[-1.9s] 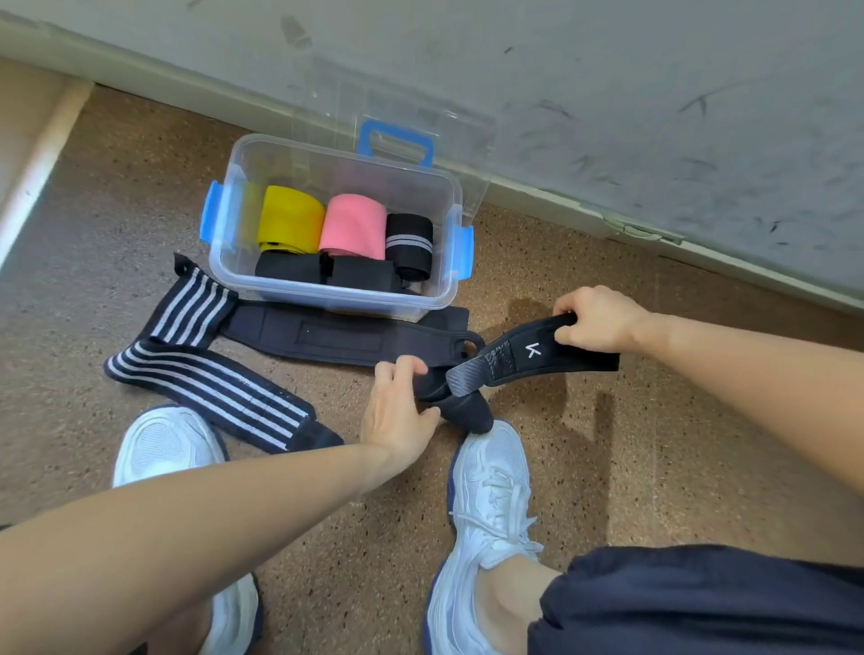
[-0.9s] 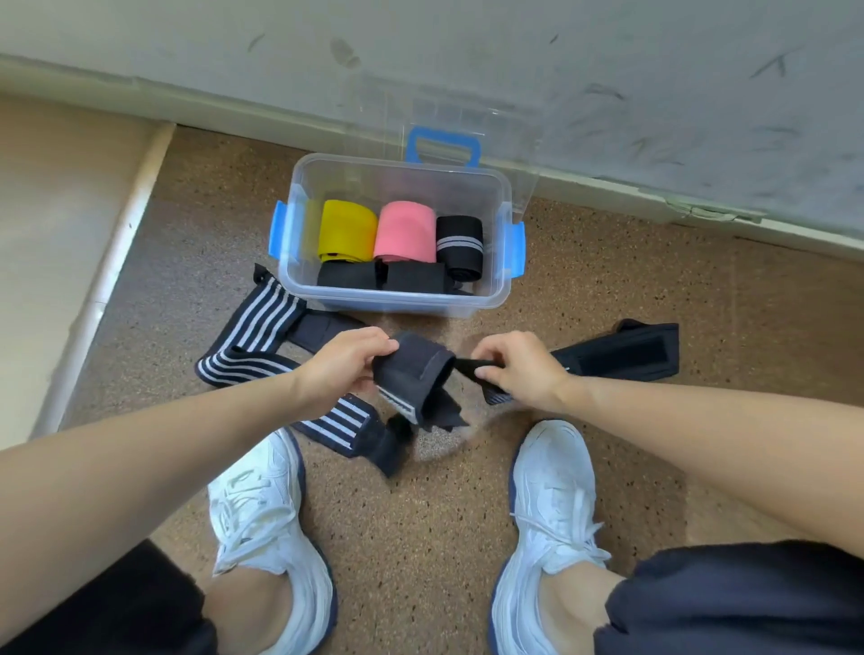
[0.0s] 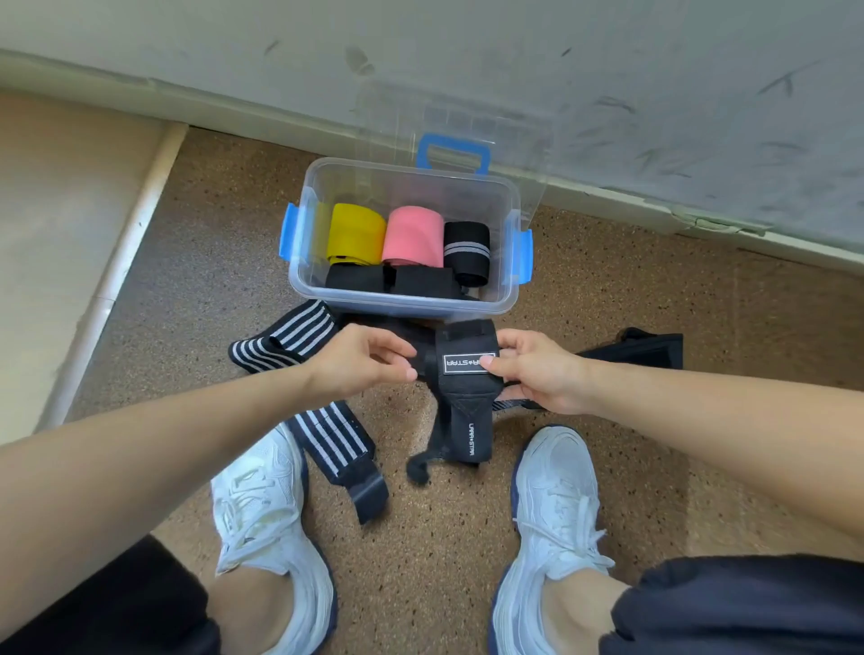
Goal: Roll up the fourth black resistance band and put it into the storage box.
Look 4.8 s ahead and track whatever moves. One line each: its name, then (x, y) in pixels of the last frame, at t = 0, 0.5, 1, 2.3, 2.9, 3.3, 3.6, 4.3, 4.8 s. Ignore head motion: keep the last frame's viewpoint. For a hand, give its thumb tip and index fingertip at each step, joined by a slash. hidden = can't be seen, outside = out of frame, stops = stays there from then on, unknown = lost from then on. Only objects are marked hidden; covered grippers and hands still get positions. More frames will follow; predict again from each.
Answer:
black band with white stripes: (281, 351) (281, 351) (320, 428) (258, 392) hidden hidden hidden hidden hidden
black band with gray stripes: (464, 385) (453, 383) (457, 359) (388, 379) (554, 346) (562, 339) (531, 354) (680, 122) (620, 141)
left hand: (414, 378)/(414, 359) (441, 362)/(421, 376) (357, 394)/(354, 367) (288, 283)/(297, 282) (398, 293)/(446, 187) (478, 273)/(513, 209) (563, 199)/(525, 205) (537, 89)/(559, 83) (498, 136)/(523, 117)
right hand: (482, 363)/(473, 351) (466, 398)/(470, 368) (546, 385)/(536, 375) (419, 299)/(401, 284) (481, 271)/(468, 276) (561, 228)/(549, 241) (611, 197)/(594, 214) outside outside

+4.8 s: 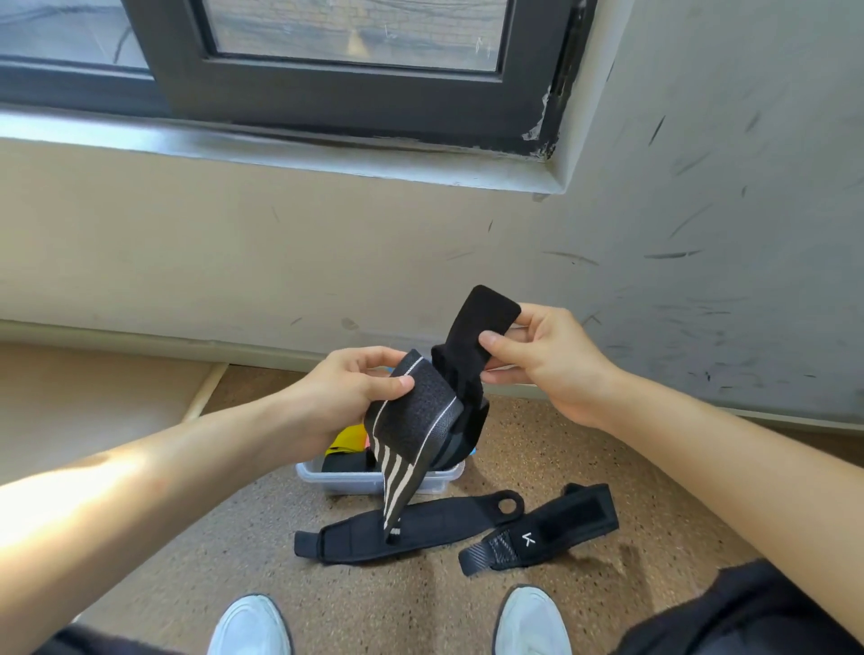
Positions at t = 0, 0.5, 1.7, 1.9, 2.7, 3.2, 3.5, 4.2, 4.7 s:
black band with white stripes: (408, 429) (403, 439) (417, 438) (403, 440) (436, 404) (422, 385) (431, 398) (461, 372) (463, 352)
black band with gray stripes: (467, 378) (451, 432) (525, 471) (538, 469) (476, 521) (442, 545) (436, 553) (456, 528) (473, 486)
left hand: (408, 385)/(419, 376) (407, 375)/(424, 388) (391, 438)/(384, 436) (408, 431)/(406, 428) (417, 350)/(414, 358) (412, 295)/(414, 291) (425, 303)/(413, 271) (467, 269)/(465, 252) (461, 253)/(459, 240)
right hand: (484, 339)/(471, 324) (450, 389)/(432, 382) (511, 402)/(527, 399) (498, 425)/(495, 419) (457, 371)/(442, 353) (448, 326)/(438, 293) (460, 319)/(443, 306) (486, 274)/(470, 267) (500, 225)/(465, 258)

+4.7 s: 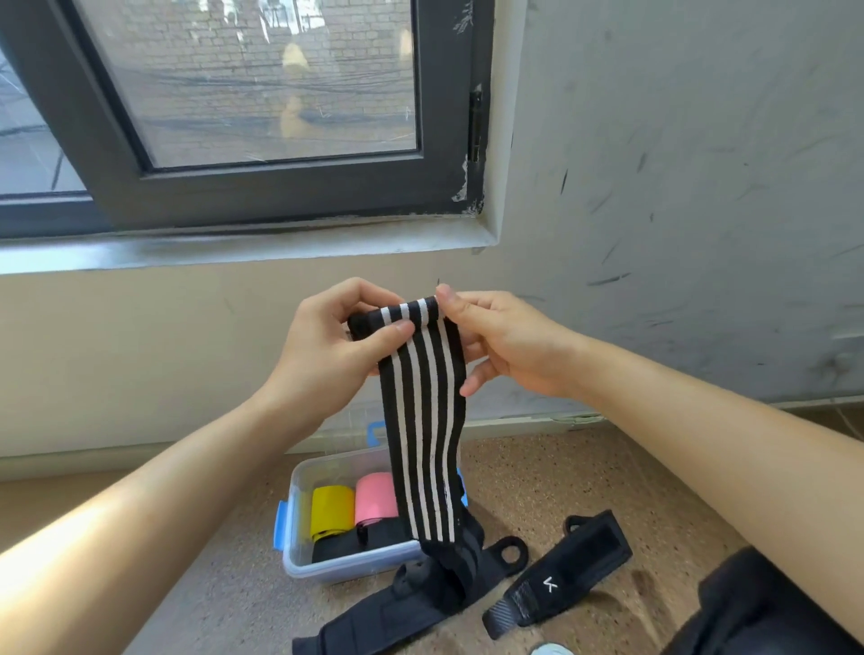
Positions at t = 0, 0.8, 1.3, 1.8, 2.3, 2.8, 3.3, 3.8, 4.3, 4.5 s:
black band with white stripes: (424, 419) (429, 427) (411, 431) (422, 427) (410, 434) (415, 418) (427, 413) (411, 414) (418, 421) (417, 401)
black band with gray stripes: (456, 556) (458, 553) (443, 556) (444, 563) (424, 593) (441, 542) (435, 553) (426, 546) (451, 518) (437, 516)
left hand: (405, 325)/(401, 314) (411, 335)/(418, 331) (400, 345)/(407, 327) (410, 349)/(413, 342) (398, 338)/(404, 323) (406, 350)/(406, 319) (405, 335)/(419, 345) (399, 352)/(406, 328) (403, 344)/(401, 332) (400, 337)/(406, 342)
right hand: (436, 295)/(411, 327) (437, 338)/(426, 319) (425, 327)/(400, 346) (426, 341)/(413, 337) (428, 331)/(410, 339) (429, 312)/(415, 335) (431, 329)/(421, 318) (428, 324)/(405, 346) (425, 338)/(409, 332) (426, 345)/(411, 331)

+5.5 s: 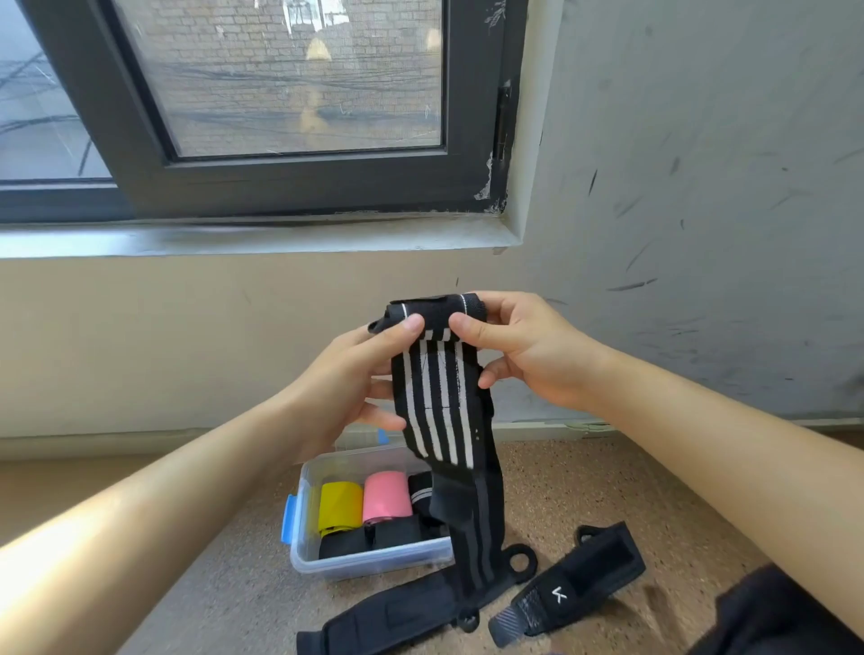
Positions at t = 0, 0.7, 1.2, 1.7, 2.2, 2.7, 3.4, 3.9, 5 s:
black band with white stripes: (436, 385) (434, 396) (431, 393) (421, 396) (421, 401) (419, 400) (412, 377) (418, 362) (419, 344)
black band with gray stripes: (477, 520) (436, 538) (455, 533) (440, 528) (405, 514) (432, 521) (435, 495) (423, 452) (426, 414)
left hand: (429, 321)/(438, 340) (424, 340)/(427, 315) (422, 338)/(434, 339) (415, 339)/(425, 338) (417, 353)/(422, 331) (416, 352)/(426, 332) (416, 367)/(410, 320) (416, 335)/(429, 327) (403, 349)/(415, 343)
right hand: (452, 322)/(433, 318) (445, 321)/(420, 347) (441, 319)/(424, 323) (447, 318)/(428, 310) (433, 334)/(416, 333) (439, 369)/(430, 325) (441, 323)/(411, 336) (444, 350)/(431, 314) (441, 356)/(429, 321)

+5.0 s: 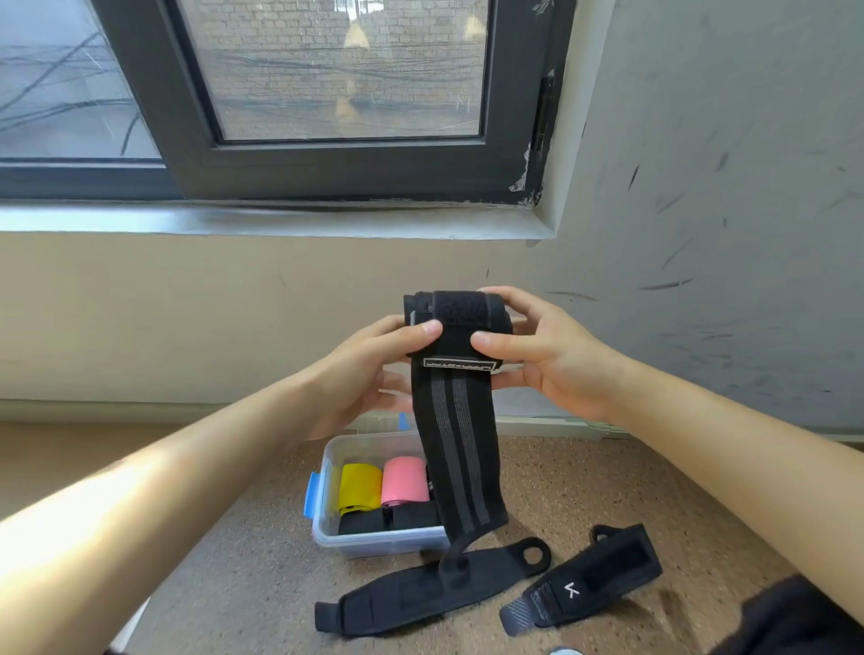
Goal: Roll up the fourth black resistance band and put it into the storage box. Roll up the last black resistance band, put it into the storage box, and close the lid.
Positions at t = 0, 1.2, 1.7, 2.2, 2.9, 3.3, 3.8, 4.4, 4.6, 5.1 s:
black band with white stripes: (454, 330) (454, 329) (441, 329) (449, 330) (447, 343) (443, 367) (403, 436) (380, 458) (374, 467) (370, 471)
black band with gray stripes: (456, 398) (451, 383) (437, 371) (448, 363) (447, 347) (443, 369) (404, 438) (380, 458) (374, 467) (370, 471)
left hand: (439, 333)/(448, 329) (443, 349)/(442, 301) (437, 339)/(434, 302) (446, 348)/(441, 292) (433, 368)/(432, 308) (434, 364)/(441, 335) (411, 449)/(411, 416) (382, 470)/(370, 464) (380, 480)/(363, 466) (381, 502)/(382, 477)
right hand: (474, 343)/(463, 308) (477, 333)/(464, 306) (464, 361)/(454, 311) (478, 317)/(449, 314) (483, 316)/(450, 316) (470, 375)/(450, 330) (437, 452)/(422, 399) (399, 463)/(400, 444) (398, 473)/(401, 443) (419, 490)/(410, 480)

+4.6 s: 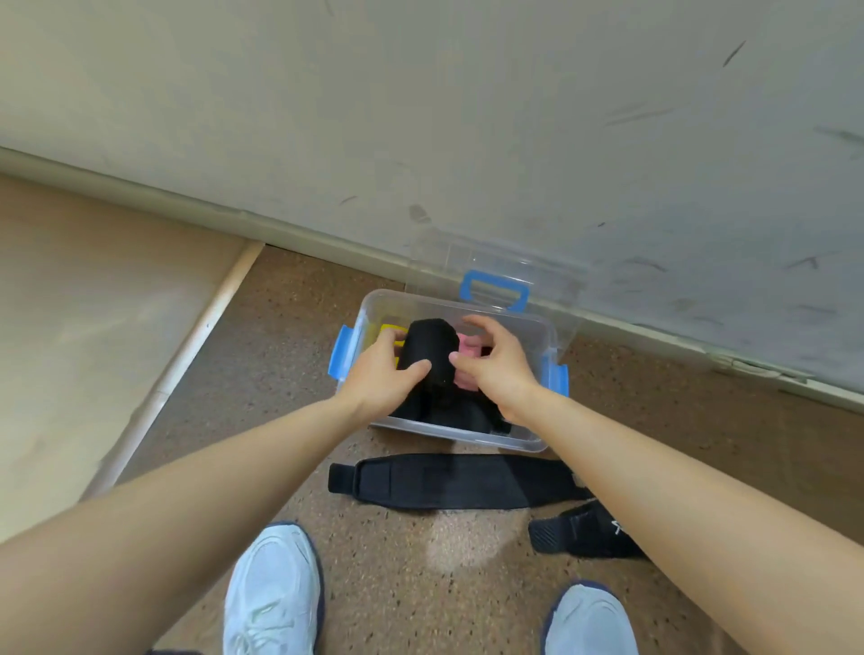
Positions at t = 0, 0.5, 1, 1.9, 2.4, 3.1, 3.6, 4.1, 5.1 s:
black band with white stripes: (429, 354) (424, 361) (432, 407) stops
black band with gray stripes: (429, 354) (424, 361) (432, 407) stops
black wrist strap with K logo: (591, 532) (591, 532) (591, 532) (570, 547) (530, 515) (713, 505) (638, 443) (724, 431) (709, 421)
black wrist strap with thumb hole: (459, 481) (459, 481) (459, 481) (456, 490) (446, 522) (472, 550) (536, 380) (636, 379) (651, 348)
left hand: (427, 360)/(407, 335) (424, 386)/(430, 354) (476, 481)/(483, 469) (419, 490)/(426, 481) (447, 478)/(479, 459) (508, 489)/(566, 411) (551, 231)/(545, 256) (612, 308)/(604, 286) (637, 312)/(646, 306)
right hand: (452, 356)/(462, 319) (475, 385)/(466, 368) (586, 483)/(597, 484) (493, 496)/(498, 497) (510, 479)/(511, 483) (697, 362)/(713, 326) (632, 362)/(626, 322) (761, 255)/(774, 241) (776, 233)/(769, 204)

